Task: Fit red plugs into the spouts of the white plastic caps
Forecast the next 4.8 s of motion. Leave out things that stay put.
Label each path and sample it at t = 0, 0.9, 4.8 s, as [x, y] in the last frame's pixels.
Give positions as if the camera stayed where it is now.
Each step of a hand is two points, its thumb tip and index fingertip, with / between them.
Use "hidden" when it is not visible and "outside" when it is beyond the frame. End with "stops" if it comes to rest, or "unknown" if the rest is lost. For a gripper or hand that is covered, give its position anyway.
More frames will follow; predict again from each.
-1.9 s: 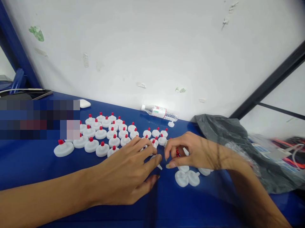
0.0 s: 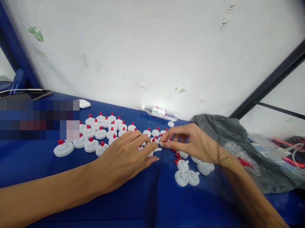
white plastic spout cap: [152, 151] [150, 146] [167, 147]
small red plug: [170, 147] [163, 145] [168, 151]
left hand: [156, 154]/[156, 149] [156, 150]/[157, 137] unknown
right hand: [162, 145]/[162, 145] [162, 147]/[163, 145] [161, 161]/[153, 145]

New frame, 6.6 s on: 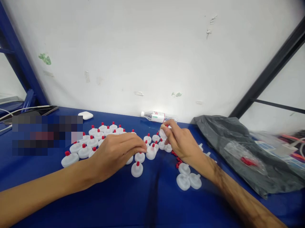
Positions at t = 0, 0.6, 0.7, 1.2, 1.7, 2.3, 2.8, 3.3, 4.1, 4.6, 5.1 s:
white plastic spout cap: [164, 134] [162, 156] [160, 156] [156, 160] stops
white plastic spout cap: hidden hidden hidden [185, 157] [185, 155] [152, 160] [150, 162] [149, 160] [148, 158] stops
small red plug: hidden hidden hidden hidden hidden hidden hidden [173, 152] [167, 153] [161, 155] [159, 157]
left hand: [144, 147]/[144, 151] [150, 175]/[154, 173] [146, 168]/[148, 169] [144, 163]/[149, 164] [149, 177]/[156, 176] [150, 169]/[157, 150] [146, 165]/[158, 157] [147, 163]/[157, 154] [146, 161]/[156, 151] [147, 160]/[154, 149] [147, 160]/[154, 149]
right hand: [163, 128]/[161, 130] [156, 147]/[163, 153] [155, 148]/[162, 154] [166, 130]/[175, 141] [184, 149]/[185, 150] [160, 164]/[156, 166] [176, 150]/[174, 154] [176, 155]/[176, 157] [168, 148]/[168, 152] [160, 158]/[158, 156] [158, 161]/[159, 159]

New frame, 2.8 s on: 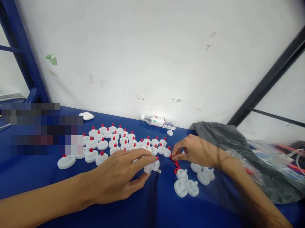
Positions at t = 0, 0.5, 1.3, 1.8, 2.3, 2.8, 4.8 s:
white plastic spout cap: [150, 167] [149, 165] [148, 163] [148, 162] [148, 162] [149, 167] [145, 172]
small red plug: hidden [172, 157] [166, 159] [160, 160] [159, 161] [155, 164] [157, 172]
left hand: [145, 169]/[157, 162] [146, 168]/[156, 158] [146, 166]/[156, 156] [146, 164]/[154, 154] [146, 165]/[154, 154] [150, 175]/[157, 155] [145, 181]/[155, 175]
right hand: [175, 156]/[173, 160] [175, 160]/[174, 163] [167, 153]/[167, 157] [159, 163]/[157, 161] [157, 165]/[158, 164] [157, 165]/[154, 166] [151, 177]/[148, 175]

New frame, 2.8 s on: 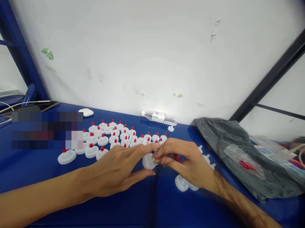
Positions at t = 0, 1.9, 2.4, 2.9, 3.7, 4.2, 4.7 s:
white plastic spout cap: [149, 161] [145, 167] [149, 166] [149, 163] [153, 168] [150, 164] [147, 165]
small red plug: [155, 159] [157, 167] hidden hidden [157, 179] hidden hidden
left hand: [151, 170]/[157, 150] [145, 176]/[156, 170] [149, 175]/[158, 170] [145, 168]/[156, 168] [138, 166]/[161, 171] [140, 168]/[163, 169] unknown
right hand: [157, 160]/[154, 161] [151, 172]/[148, 170] [153, 177]/[151, 170] [153, 178]/[156, 172] [156, 194]/[160, 175] [155, 184]/[160, 172] [176, 173]/[174, 166]

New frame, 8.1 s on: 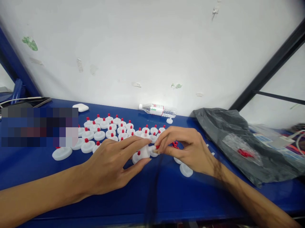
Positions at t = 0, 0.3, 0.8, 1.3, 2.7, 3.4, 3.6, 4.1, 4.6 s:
white plastic spout cap: [145, 151] [145, 152] [146, 153] [146, 157] [151, 164] [149, 167] [148, 166] [149, 160] [149, 160]
small red plug: [158, 147] [157, 148] [159, 151] [155, 154] hidden [157, 162] [150, 160] [151, 155] hidden
left hand: [145, 156]/[150, 142] [143, 154]/[150, 142] [144, 160]/[152, 142] [144, 164]/[151, 148] [152, 169]/[156, 155] [148, 174]/[151, 164] [147, 171]/[150, 164] [146, 164]/[156, 149] [144, 163]/[155, 156]
right hand: [157, 148]/[161, 156] [153, 153]/[154, 149] [155, 153]/[159, 158] [155, 157]/[158, 161] [157, 162]/[167, 167] [153, 166]/[164, 170] [153, 167]/[161, 169] [164, 141]/[169, 147] [171, 132]/[173, 134]

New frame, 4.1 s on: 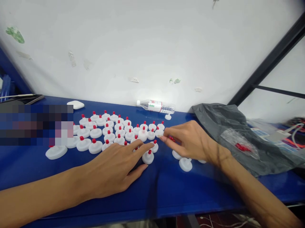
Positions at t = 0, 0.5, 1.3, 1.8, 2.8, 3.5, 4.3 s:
left hand: [144, 161]/[154, 146] [143, 161]/[153, 153] stops
right hand: [162, 137]/[168, 144] [170, 128]/[172, 130] [165, 130]/[165, 132] [165, 132]/[166, 132] unknown

